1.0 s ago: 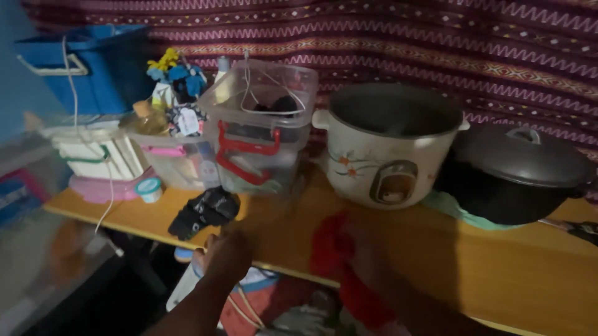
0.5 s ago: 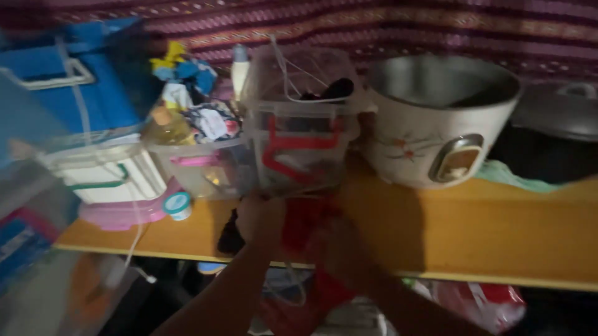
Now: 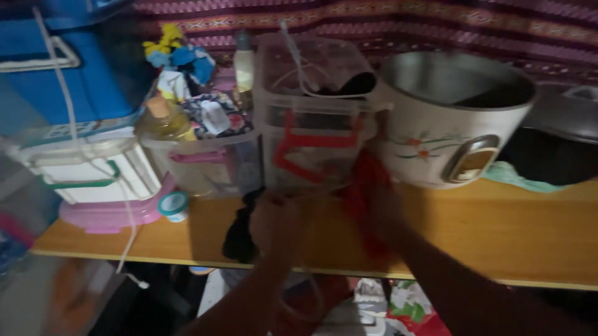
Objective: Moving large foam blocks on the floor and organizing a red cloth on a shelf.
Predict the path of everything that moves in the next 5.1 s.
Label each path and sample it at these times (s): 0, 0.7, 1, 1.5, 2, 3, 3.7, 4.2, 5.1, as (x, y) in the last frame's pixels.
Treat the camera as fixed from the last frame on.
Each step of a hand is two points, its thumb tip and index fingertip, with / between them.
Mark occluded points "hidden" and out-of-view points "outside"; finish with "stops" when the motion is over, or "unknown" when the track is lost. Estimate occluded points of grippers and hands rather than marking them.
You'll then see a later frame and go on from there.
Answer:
red cloth: (368, 201) (505, 212) (479, 238) outside outside outside outside outside hidden
left hand: (281, 198)/(278, 199) (438, 210)/(431, 185) (490, 196)/(484, 189) outside outside outside outside outside outside
right hand: (386, 216)/(393, 196) (521, 229)/(517, 206) (445, 255)/(461, 222) outside outside outside outside outside outside

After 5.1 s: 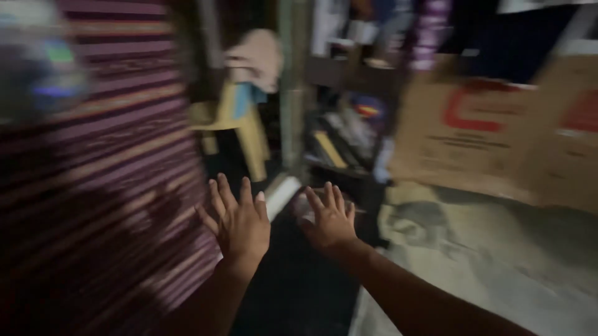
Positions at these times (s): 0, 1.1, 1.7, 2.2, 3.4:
left hand: (262, 196)/(244, 178) (409, 165)/(403, 145) (374, 129)/(365, 115) (317, 114)/(305, 104) (279, 102)/(264, 94)
right hand: (300, 222)/(309, 187) (452, 200)/(476, 190) (404, 145)/(414, 131) (337, 115)/(339, 99) (293, 101)/(291, 86)

